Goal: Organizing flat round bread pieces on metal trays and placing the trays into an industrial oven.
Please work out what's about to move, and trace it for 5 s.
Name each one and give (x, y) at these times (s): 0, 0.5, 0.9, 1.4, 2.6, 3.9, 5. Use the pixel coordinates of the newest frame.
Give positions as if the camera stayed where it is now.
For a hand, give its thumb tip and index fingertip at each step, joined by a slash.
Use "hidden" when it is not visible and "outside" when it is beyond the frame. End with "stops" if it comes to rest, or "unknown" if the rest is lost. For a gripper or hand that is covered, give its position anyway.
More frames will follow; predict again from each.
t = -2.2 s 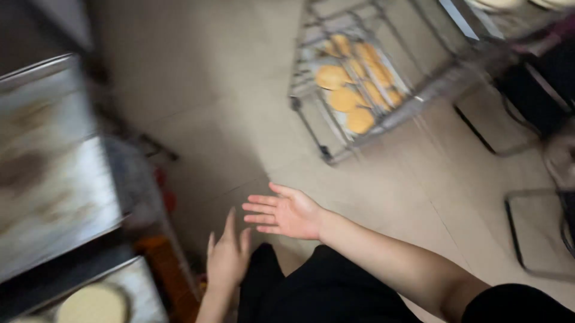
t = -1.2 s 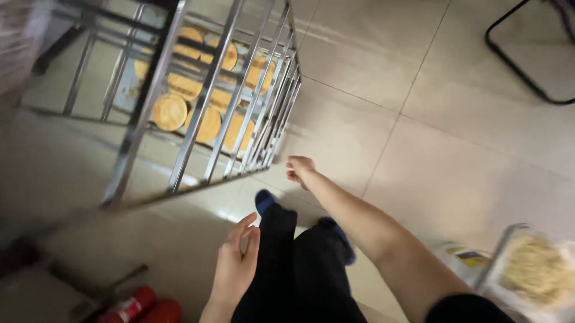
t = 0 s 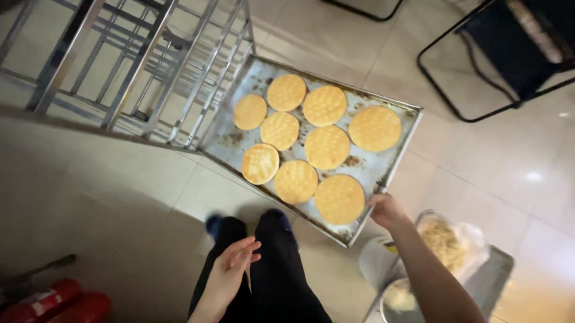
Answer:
metal tray of golden flatbreads: (307, 144) (308, 220) (222, 267) outside outside stops
golden round flatbread: (340, 199) (331, 248) (286, 297) outside outside outside outside
left hand: (246, 249)/(251, 238) (231, 262)/(220, 258) outside outside outside outside outside
right hand: (369, 201)/(362, 192) (392, 260)/(375, 249) (371, 265)/(351, 249) (242, 296)/(224, 279) outside outside outside

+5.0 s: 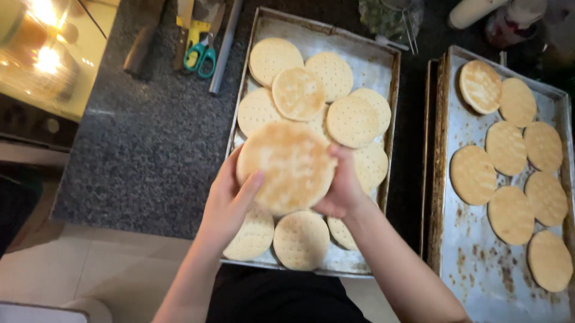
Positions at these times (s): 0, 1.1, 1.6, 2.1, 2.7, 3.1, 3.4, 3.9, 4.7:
golden round flatbread: (286, 167) (323, 222) (317, 216) (311, 201) (314, 223) outside (348, 218) (293, 82) (288, 83)
left hand: (255, 172)/(241, 143) (320, 225)/(316, 209) (311, 218)/(308, 205) (313, 210)/(308, 197) (317, 242)/(305, 220) outside (346, 265)/(329, 224) (226, 233)/(212, 209) (240, 244)/(231, 219)
right hand: (331, 146)/(286, 146) (346, 227)/(353, 202) (336, 240)/(347, 197) (342, 224)/(338, 201) (343, 253)/(342, 232) outside (378, 243)/(384, 215) (304, 103)/(300, 86) (273, 100)/(284, 65)

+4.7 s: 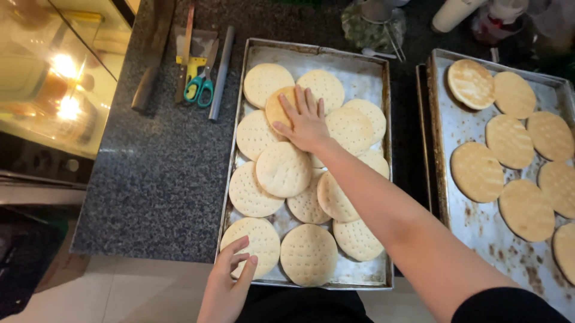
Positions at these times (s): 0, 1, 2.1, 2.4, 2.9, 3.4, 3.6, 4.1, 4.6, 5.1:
golden round flatbread: (287, 109) (317, 115) stops
left hand: (255, 260)/(245, 237) (403, 307)/(404, 271) outside outside outside outside outside outside outside outside
right hand: (274, 125)/(281, 94) (413, 310)/(380, 284) outside outside outside outside outside outside outside outside

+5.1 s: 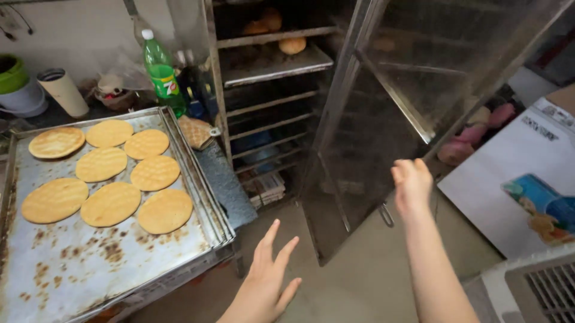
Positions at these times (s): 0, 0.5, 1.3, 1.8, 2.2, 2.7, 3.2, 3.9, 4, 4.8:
steel oven cabinet door: (404, 117) (341, 187) stops
left hand: (299, 283)/(295, 241) (294, 275)/(279, 236) outside outside outside outside outside outside outside (81, 314)/(103, 301)
right hand: (402, 163)/(416, 156) (395, 149)/(403, 149) outside outside outside outside outside outside outside outside

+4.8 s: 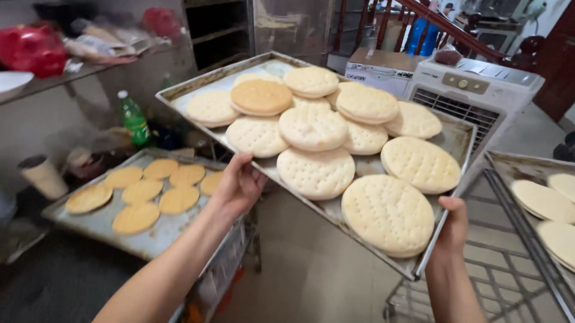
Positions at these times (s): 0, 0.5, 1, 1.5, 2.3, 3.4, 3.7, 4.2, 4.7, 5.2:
metal tray of piled pale flatbreads: (323, 139) (332, 69) (304, 43) (283, 41) (219, 11) (199, 25) (198, 27) (206, 25) hidden hidden
golden round flatbread: (261, 96) (289, 36) (260, 25) (237, 25) hidden hidden hidden hidden hidden hidden
left hand: (250, 155)/(253, 151) (275, 78)/(276, 77) (265, 56)/(263, 56) (244, 52)/(241, 54) (226, 51)/(218, 24) (197, 51)/(187, 36) (194, 53)/(184, 37) (222, 84)/(209, 90) (270, 133)/(247, 136) (289, 264)/(277, 287)
right hand: (438, 198)/(416, 178) (405, 112)/(398, 100) (368, 70)/(357, 65) (345, 55)/(333, 51) (229, 35)/(229, 36) (194, 43)/(205, 47) (193, 43)/(207, 48) (228, 84)/(214, 87) (254, 138)/(239, 153) (248, 148)/(260, 177)

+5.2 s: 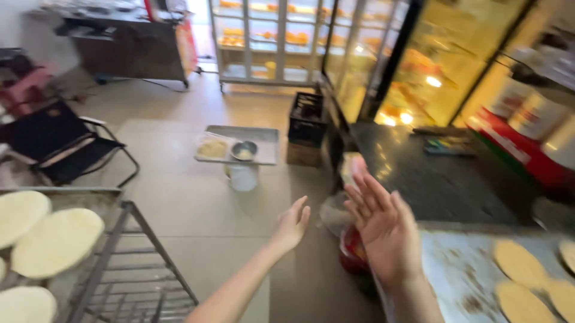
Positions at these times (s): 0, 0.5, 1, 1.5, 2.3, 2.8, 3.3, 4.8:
metal tray of pale flatbreads in rows: (45, 251) (45, 251) (45, 251) (45, 251) (45, 251) (45, 251) outside (348, 131)
left hand: (314, 213)/(313, 195) (262, 141)/(274, 131) (233, 161)/(223, 152) (201, 124)/(215, 119) (101, 234)/(93, 234) (160, 264)/(145, 271) (165, 308)/outside (319, 94)/(338, 115)
right hand: (389, 190)/(355, 175) (307, 184)/(292, 192) (257, 100)/(241, 103) (210, 123)/(208, 124) (127, 196)/(118, 204) (86, 253)/(76, 267) outside (272, 183)/(277, 203)

